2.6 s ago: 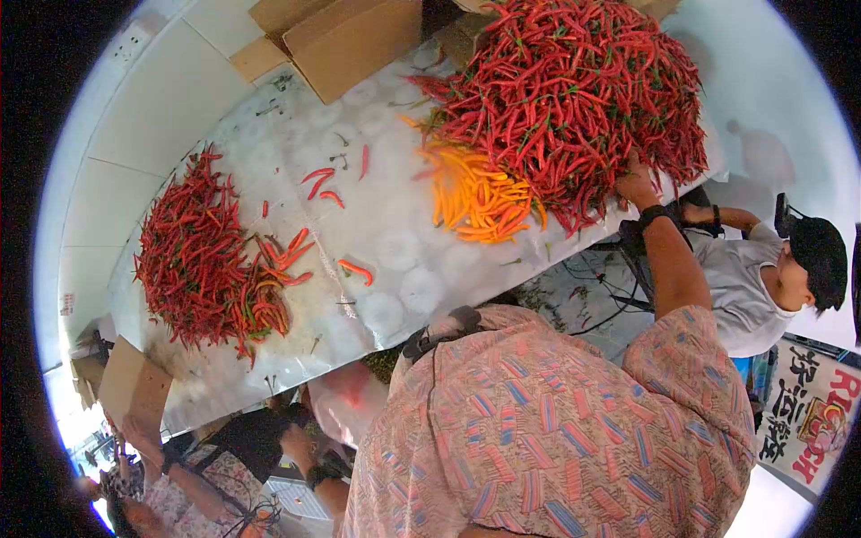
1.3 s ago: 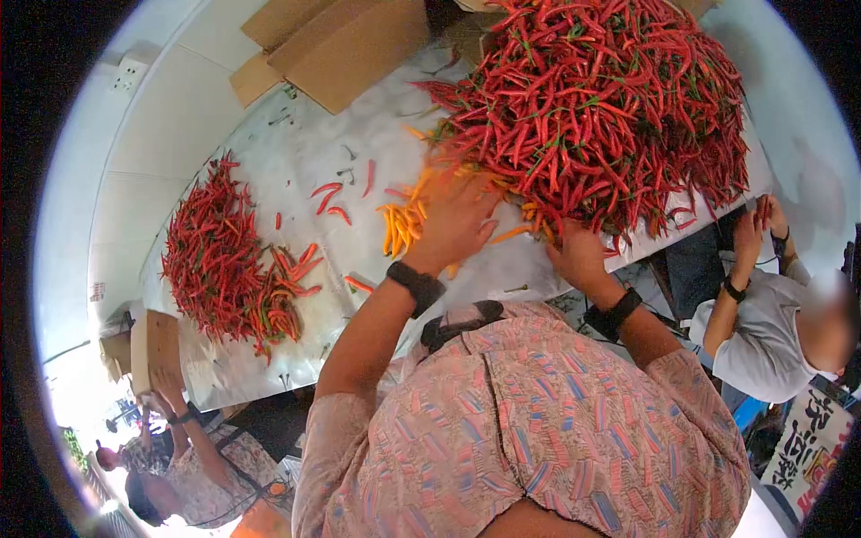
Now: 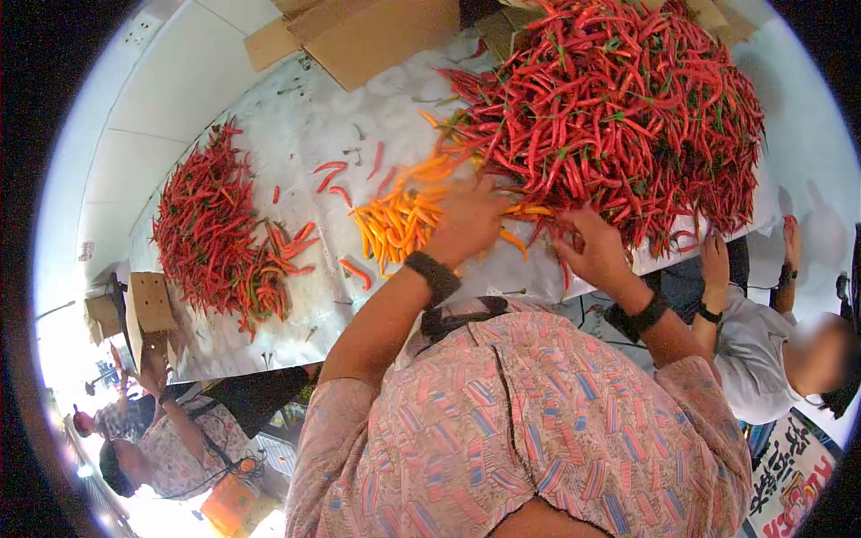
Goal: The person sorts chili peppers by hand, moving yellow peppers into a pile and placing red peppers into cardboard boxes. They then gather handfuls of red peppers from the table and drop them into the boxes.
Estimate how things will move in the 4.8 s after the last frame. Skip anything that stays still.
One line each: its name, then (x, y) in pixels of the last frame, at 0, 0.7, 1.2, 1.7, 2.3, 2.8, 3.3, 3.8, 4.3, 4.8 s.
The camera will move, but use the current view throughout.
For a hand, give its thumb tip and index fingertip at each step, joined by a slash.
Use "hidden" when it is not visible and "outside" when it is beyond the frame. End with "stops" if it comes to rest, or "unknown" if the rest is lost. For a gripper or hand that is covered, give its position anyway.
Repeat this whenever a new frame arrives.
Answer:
pile of yellow chili peppers: (404, 218) (400, 220) (413, 228) (417, 230) (417, 230) (417, 230) (417, 230) (417, 230) (408, 234) (410, 239)
left hand: (499, 214)/(501, 199) (513, 210)/(520, 198) (428, 188)/(434, 167) (457, 163)/(447, 141) (395, 175)/(391, 171) (453, 131)/(452, 119) (386, 147)/(375, 150) (393, 162)/(389, 162) (370, 178)/(364, 168) (387, 210)/(377, 198)
right hand: (561, 242)/(564, 214) (566, 251)/(567, 235) (534, 213)/(536, 199) (509, 231)/(501, 208) (486, 165)/(482, 135) (504, 199)/(501, 183) (511, 243)/(512, 224) (482, 206)/(478, 193) (451, 211)/(440, 197) (463, 238)/(448, 206)

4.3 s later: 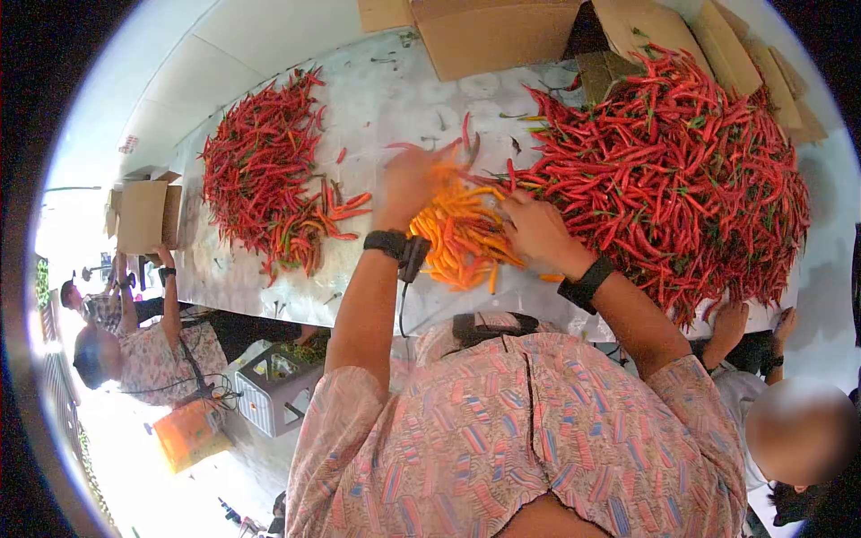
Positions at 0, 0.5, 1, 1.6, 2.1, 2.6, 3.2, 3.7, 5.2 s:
open cardboard box with red chilies: (487, 32) (487, 32) (487, 32) (487, 32) (487, 32) (487, 32) (487, 32) (487, 32) (458, 12)
pile of yellow chili peppers: (461, 235) (461, 240) (457, 229) (455, 218) (456, 219) (456, 219) (454, 222) (446, 216) (440, 208)
left hand: (441, 171)/(438, 160) (447, 206)/(441, 192) (461, 286)/(454, 226) (463, 273)/(455, 215) (155, 222)/(141, 221) (240, 210)/(235, 198) (417, 254)/(428, 213) (421, 222)/(434, 199) (414, 60)/(413, 59)
right hand: (509, 227)/(503, 211) (514, 256)/(508, 222) (541, 269)/(540, 249) (520, 246)/(521, 225) (524, 246)/(527, 221) (515, 247)/(522, 238) (481, 267)/(495, 255) (461, 237)/(470, 220) (484, 240)/(492, 223)

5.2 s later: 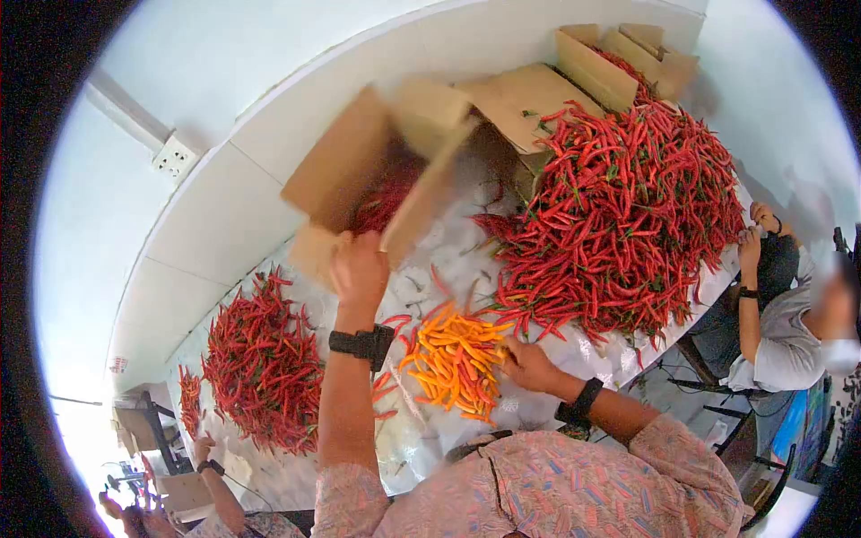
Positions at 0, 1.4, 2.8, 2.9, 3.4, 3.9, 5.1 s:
open cardboard box with red chilies: (383, 182) (350, 212) (306, 280) stops
open brown cardboard box: (525, 118) (593, 85) (430, 236) (432, 240) (415, 237) stops
left hand: (374, 248)/(373, 248) (375, 248)/(363, 248) (441, 336)/(438, 315) (445, 355)/(440, 328) (440, 378)/(434, 355) (456, 382)/(442, 356) (425, 342)/(418, 325)
right hand: (501, 365)/(500, 348) (662, 124)/(667, 135) (480, 286)/(483, 237) (483, 287)/(477, 238) (456, 297)/(444, 271) (497, 370)/(488, 339) (503, 335)/(494, 329)

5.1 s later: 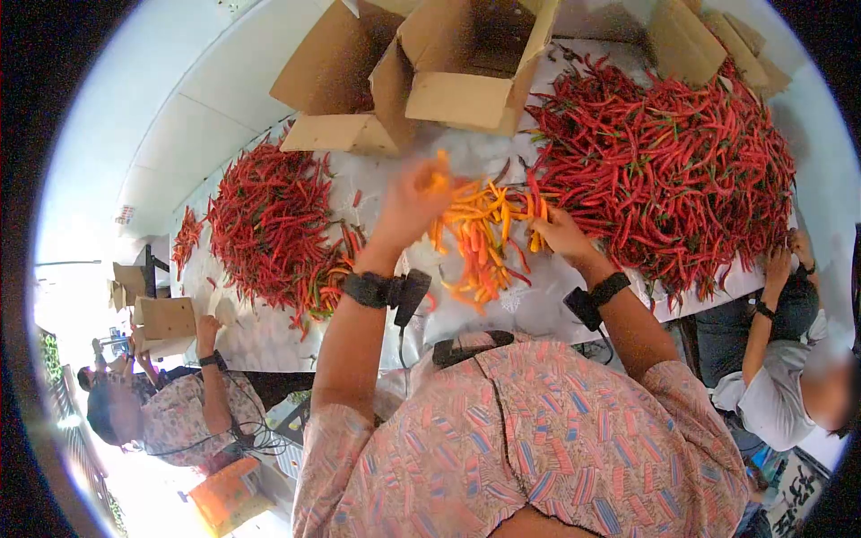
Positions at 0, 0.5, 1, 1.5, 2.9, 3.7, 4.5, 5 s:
pile of yellow chili peppers: (484, 239) (484, 239) (489, 238) (490, 248) (484, 271) (487, 268) (491, 247) (488, 248)
handful of yellow chili peppers: (437, 179) (509, 54) hidden hidden hidden hidden hidden hidden
large handful of yellow chili peppers: hidden hidden hidden (492, 206) (473, 35) hidden hidden hidden
left hand: (446, 193)/(445, 174) (508, 27)/(501, 1) (481, 223)/(481, 193) (492, 232)/(484, 190) (489, 56)/(468, 11) (490, 285)/(475, 240) (467, 258)/(460, 245) (457, 246)/(452, 230)
right hand: (528, 220)/(520, 213) (530, 235)/(526, 216) (511, 213)/(512, 204) (499, 205)/(498, 196) (477, 43)/(487, 29) (498, 285)/(510, 251) (500, 262)/(506, 234) (504, 233)/(506, 216)

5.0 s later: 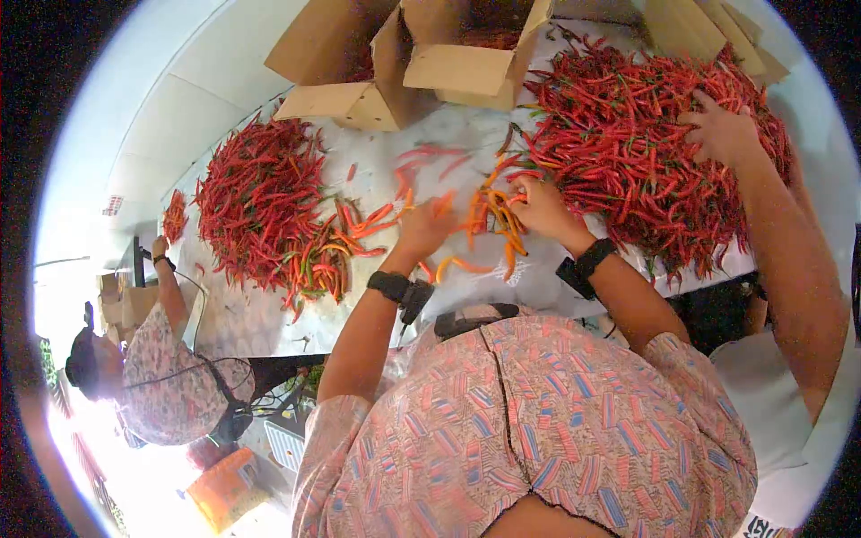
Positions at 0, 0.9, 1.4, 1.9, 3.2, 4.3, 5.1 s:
handful of orange and red chili peppers: hidden (481, 208) (444, 178) (491, 5) hidden hidden hidden
small bunch of yellow-orange chili peppers: hidden hidden (504, 204) (525, 197) (560, 199) (524, 222) (495, 234)
left hand: (456, 218)/(450, 203) (477, 223)/(476, 202) (457, 192)/(460, 184) (478, 0)/(475, 4) (480, 188)/(477, 186) (474, 186)/(472, 183) (469, 231)/(459, 229)
right hand: (506, 202)/(507, 186) (508, 210)/(505, 192) (505, 204)/(508, 196) (524, 200)/(517, 181) (632, 176)/(631, 166) (509, 229)/(522, 229) (483, 263)/(493, 234)

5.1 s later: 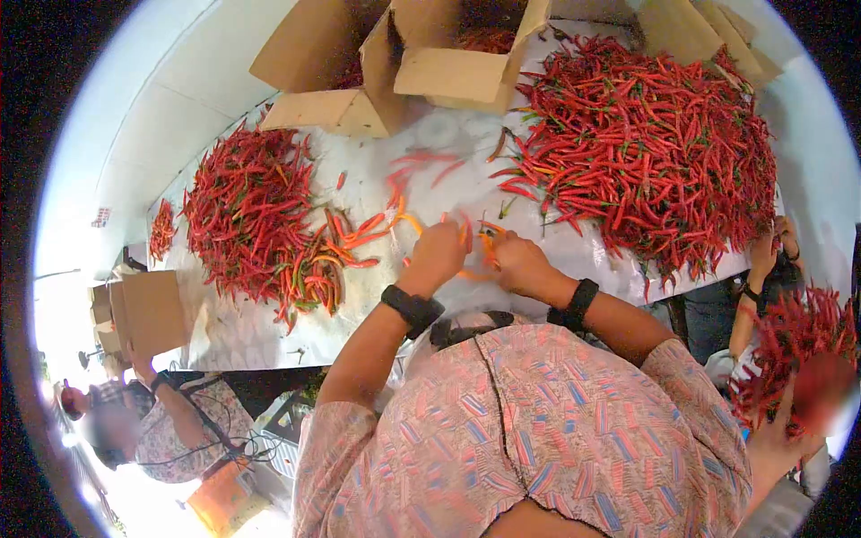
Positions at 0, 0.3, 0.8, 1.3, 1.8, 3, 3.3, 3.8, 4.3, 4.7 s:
small bunch of yellow-orange chili peppers: (490, 245) (481, 244) (503, 251) (480, 261) (490, 241) (525, 231) (517, 225) (508, 205) outside hidden
few orange chili peppers: (464, 234) (461, 215) hidden hidden hidden hidden hidden hidden hidden hidden
few orange chili peppers: hidden hidden hidden hidden (432, 214) (478, 31) hidden hidden hidden hidden
left hand: (462, 240)/(452, 237) (466, 213)/(455, 209) (443, 103)/(431, 87) (434, 262)/(427, 262) (433, 218)/(424, 221) (435, 59)/(425, 48) (404, 204)/(392, 205) (497, 228)/(488, 215) (407, 247)/(397, 240) (426, 264)/(411, 273)
right hand: (479, 275)/(488, 244) (477, 274)/(481, 248) (499, 271)/(499, 249) (485, 266)/(485, 254) (488, 256)/(484, 256) (516, 245)/(513, 235) (511, 225)/(506, 224) (492, 208)/(490, 207) outside (484, 92)/(481, 61)

